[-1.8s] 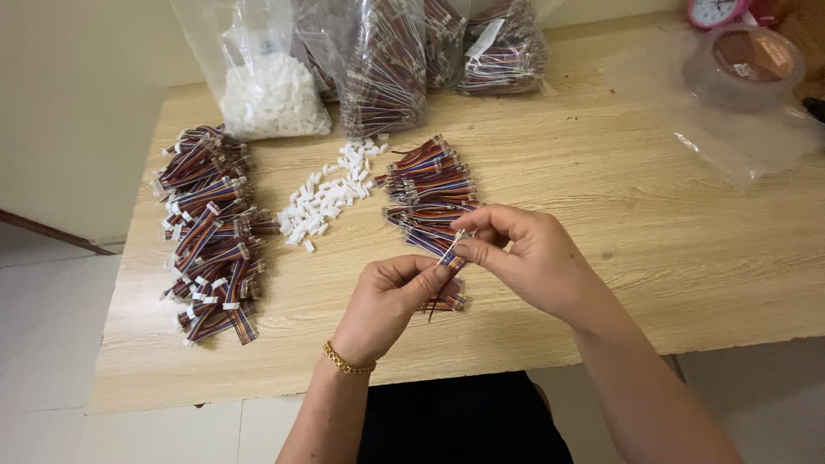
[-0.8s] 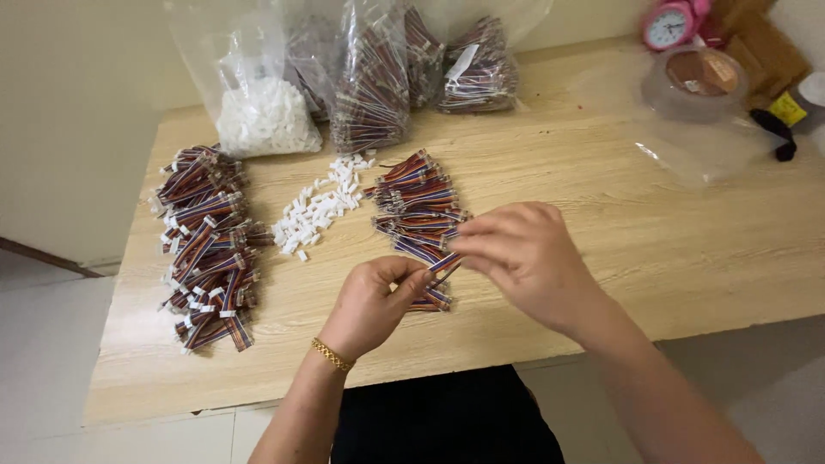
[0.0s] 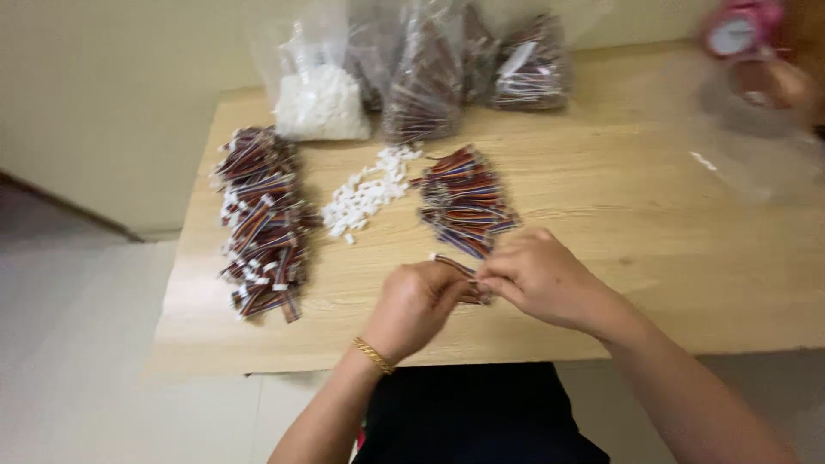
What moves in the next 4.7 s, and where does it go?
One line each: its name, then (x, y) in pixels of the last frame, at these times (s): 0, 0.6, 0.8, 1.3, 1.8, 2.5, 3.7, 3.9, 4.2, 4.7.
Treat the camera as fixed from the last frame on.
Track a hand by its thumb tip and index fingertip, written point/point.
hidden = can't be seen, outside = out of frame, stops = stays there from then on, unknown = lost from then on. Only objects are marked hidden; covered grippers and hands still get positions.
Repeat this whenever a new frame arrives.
multicolored ribbon cable with white plug: (456, 268) (455, 274) (457, 274) (472, 282) stops
multicolored ribbon cable: hidden hidden hidden (461, 227) (470, 225) (472, 224) (475, 221) stops
small white connector housing: (349, 238) (344, 238) (356, 236) (392, 230) (443, 222) (447, 222) stops
left hand: (467, 283)/(469, 286) (360, 240)/(343, 240) (359, 242)/(347, 242) (386, 223)/(393, 218) (434, 219)/(448, 215) (439, 216)/(454, 214) (440, 221)/(454, 218) stops
right hand: (475, 281)/(488, 288) (451, 256)/(450, 264) (453, 241)/(453, 248) (457, 227)/(461, 236) (470, 225)/(473, 236) (473, 225)/(477, 238) (474, 225)/(480, 234) (475, 223)/(483, 232) stops

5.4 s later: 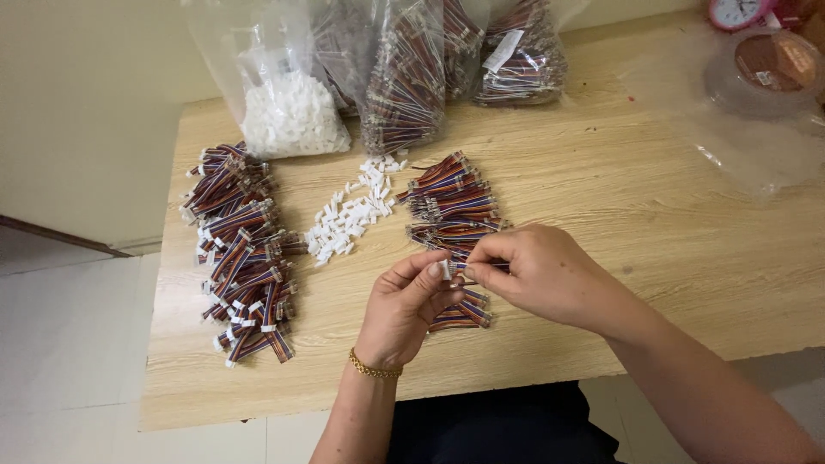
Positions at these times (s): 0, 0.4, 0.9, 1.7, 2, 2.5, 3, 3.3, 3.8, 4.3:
left hand: (436, 267)/(447, 255) (440, 267)/(450, 255) (442, 268)/(454, 258) (443, 266)/(458, 260) (444, 268)/(458, 262) (444, 270)/(458, 264) (447, 272)/(462, 266) stops
right hand: (475, 271)/(480, 278) (477, 273)/(481, 278) (478, 272)/(485, 277) (477, 270)/(488, 277) (476, 271)/(488, 277) (479, 273)/(491, 281) (483, 273)/(497, 281) (486, 275)/(497, 282) (486, 275)/(500, 284) (485, 279)/(499, 288)

